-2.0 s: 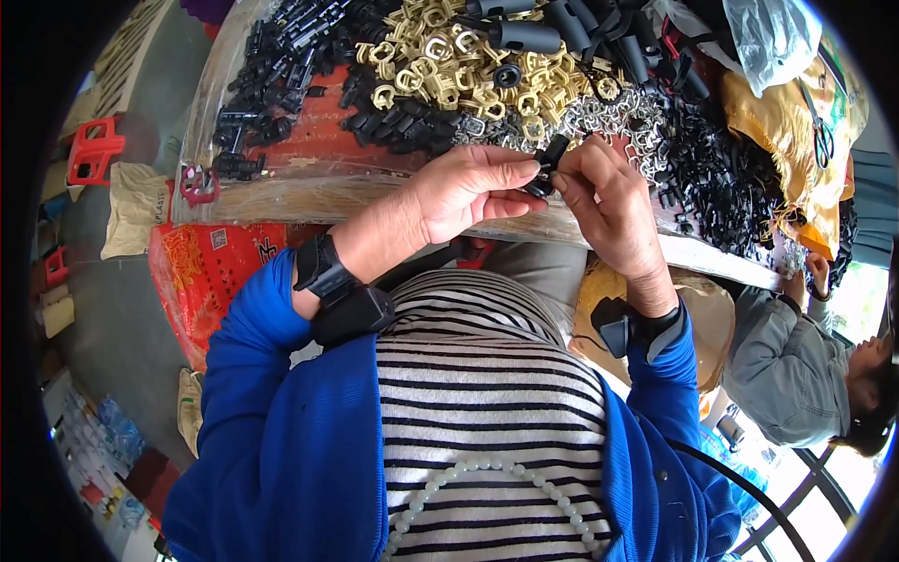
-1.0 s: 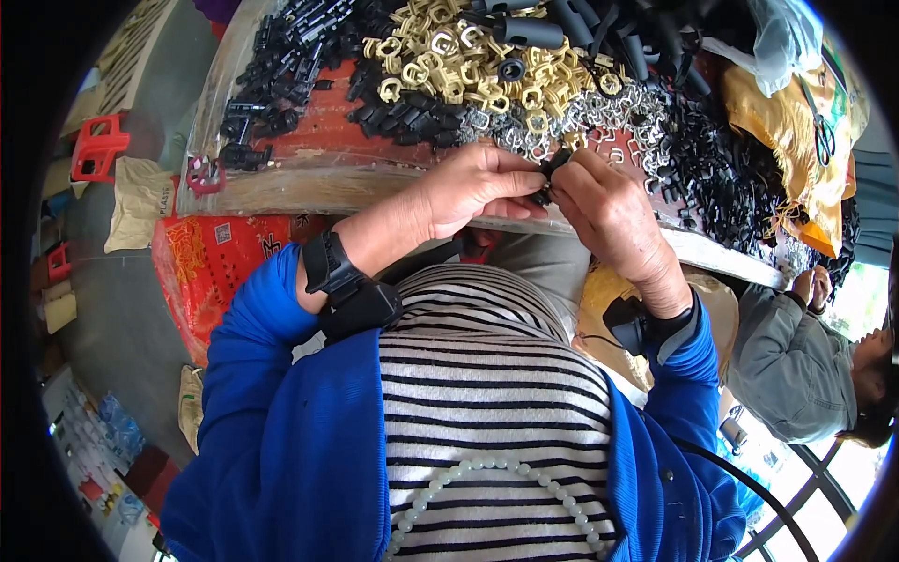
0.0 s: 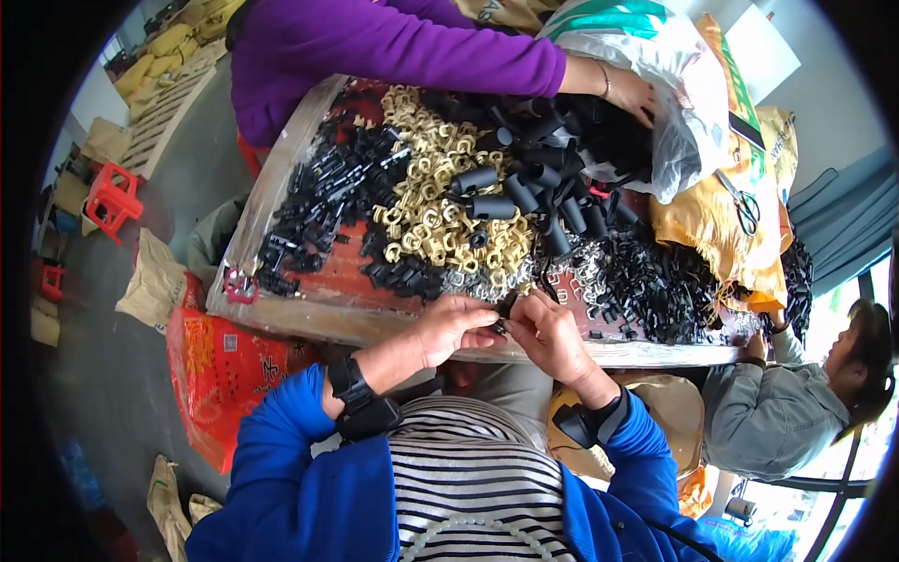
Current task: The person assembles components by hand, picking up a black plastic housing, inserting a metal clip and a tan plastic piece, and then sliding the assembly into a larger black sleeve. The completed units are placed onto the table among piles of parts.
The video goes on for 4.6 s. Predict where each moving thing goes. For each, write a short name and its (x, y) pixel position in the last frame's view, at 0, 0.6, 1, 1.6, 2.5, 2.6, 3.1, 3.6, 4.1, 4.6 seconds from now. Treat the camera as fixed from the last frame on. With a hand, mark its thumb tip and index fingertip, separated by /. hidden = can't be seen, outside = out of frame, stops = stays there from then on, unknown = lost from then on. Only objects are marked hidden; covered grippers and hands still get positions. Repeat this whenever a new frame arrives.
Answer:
small black plastic housing: (504, 312) (488, 281) (502, 282) (524, 283) (512, 300) (514, 297) (507, 295) (410, 286) stops
left hand: (491, 311)/(502, 313) (474, 282)/(489, 285) unknown
right hand: (513, 321)/(522, 318) (542, 284)/(549, 287) (542, 309)/(548, 308) (566, 307)/(569, 304) (573, 303)/(577, 292) (566, 305)/(569, 295) (627, 296)/(629, 294) (497, 308)/(493, 301) (435, 293)/(432, 282) (450, 284)/(446, 266)

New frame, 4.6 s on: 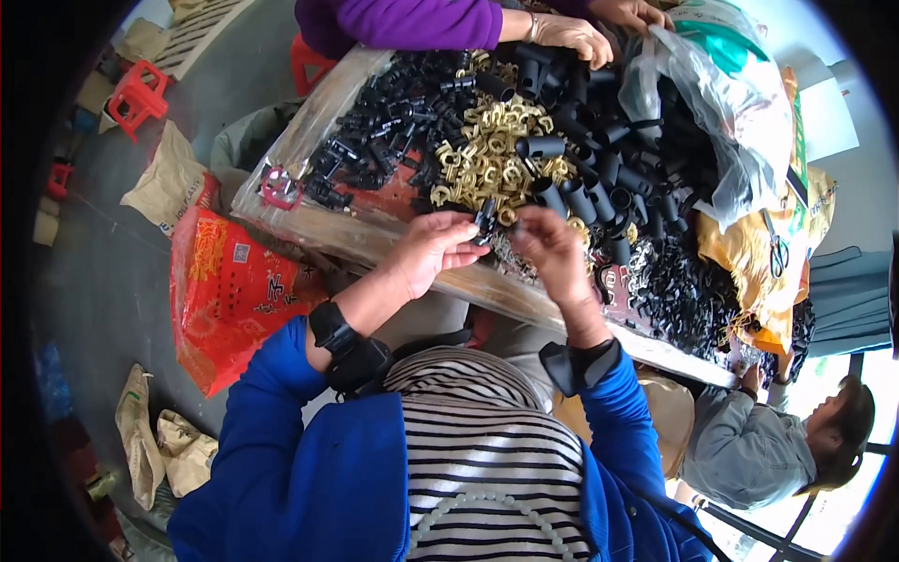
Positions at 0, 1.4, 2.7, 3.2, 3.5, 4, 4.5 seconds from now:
small black plastic housing: (483, 222) (543, 230) (546, 253) (563, 259) (560, 267) (556, 258) (555, 260)
left hand: (470, 224)/(478, 223) (527, 233)/(536, 231) (535, 250)/(538, 250) (551, 262)/(558, 258) (548, 265)/(555, 263) stops
right hand: (518, 235)/(518, 216) (588, 273)/(589, 259) (570, 264)/(570, 252) (579, 267)/(574, 263) (576, 266)/(572, 264) (609, 287)/(612, 288) (632, 300)/(640, 300)

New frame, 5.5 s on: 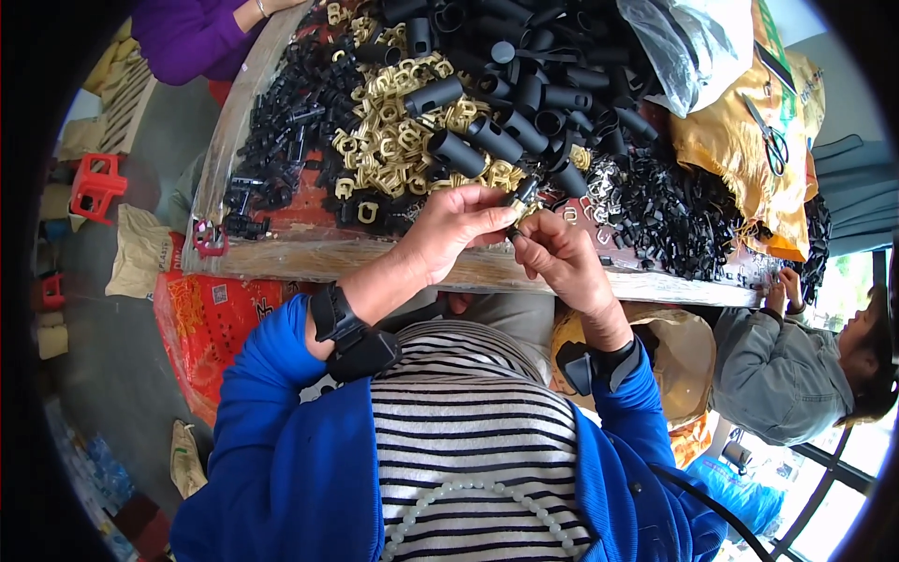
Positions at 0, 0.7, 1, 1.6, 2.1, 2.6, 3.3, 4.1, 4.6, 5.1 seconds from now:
small black plastic housing: (521, 200) (528, 227) (525, 224) (525, 221) (528, 164) (521, 190) (500, 194) (502, 223) hidden hidden
tan plastic piece: (517, 208) hidden hidden hidden (514, 174) (506, 198) (486, 205) hidden hidden hidden
black cylindrical sleeve: (569, 178) (569, 178) (569, 178) (569, 178) (569, 178) (569, 178) (570, 187) (533, 225) (518, 233) (523, 249)
left hand: (510, 210)/(518, 203) (517, 224)/(529, 229) (517, 217)/(530, 223) (510, 219)/(523, 208) (500, 164)/(518, 157) (500, 188)/(512, 182) (480, 196)/(494, 187) (499, 221)/(506, 216) (496, 216)/(500, 211) (501, 210)/(508, 198)
right hand: (518, 244)/(521, 244) (523, 241)/(541, 212) (521, 238)/(539, 206) (523, 247)/(543, 212) (539, 210)/(558, 176) (565, 214)/(572, 195) (574, 202)/(587, 181) (546, 238)/(541, 202) (530, 248)/(527, 207) (509, 285)/(504, 194)

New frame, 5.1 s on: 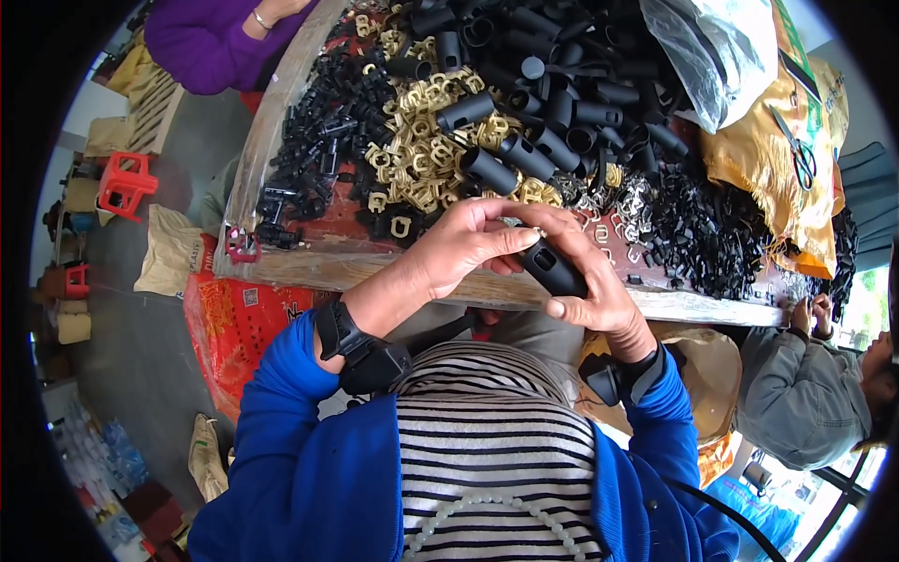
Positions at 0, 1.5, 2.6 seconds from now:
left hand: (533, 231)/(540, 217) (527, 253)/(528, 212) (560, 116)/(553, 102)
right hand: (539, 306)/(535, 214) (674, 358)/(684, 344) (667, 117)/(679, 107)

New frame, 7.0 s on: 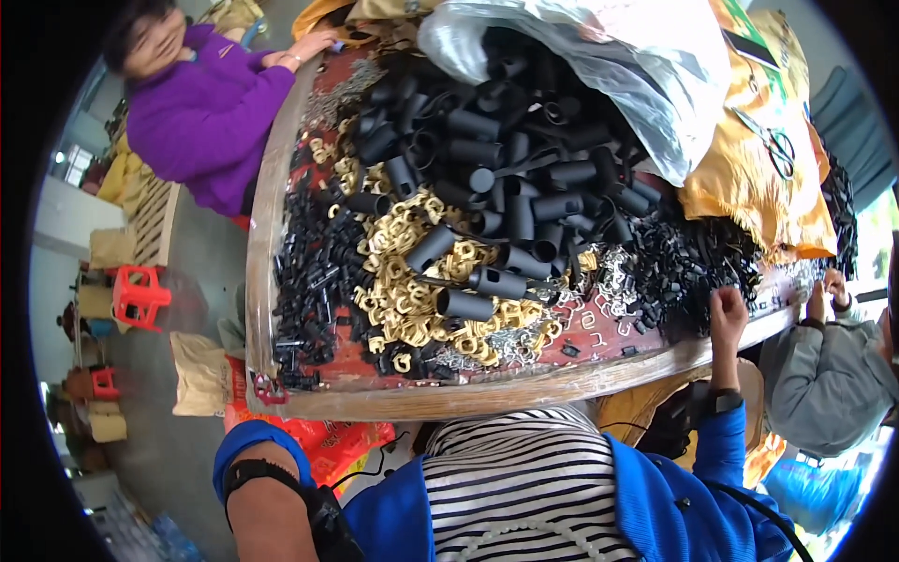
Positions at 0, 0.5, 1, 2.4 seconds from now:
white and green sack with plastic liner: (611, 56) (598, 64) (569, 65) (563, 34)
right hand: (717, 291)/(720, 297) (657, 128)/(662, 110) (645, 39)/(645, 20) (700, 111)/(695, 96)

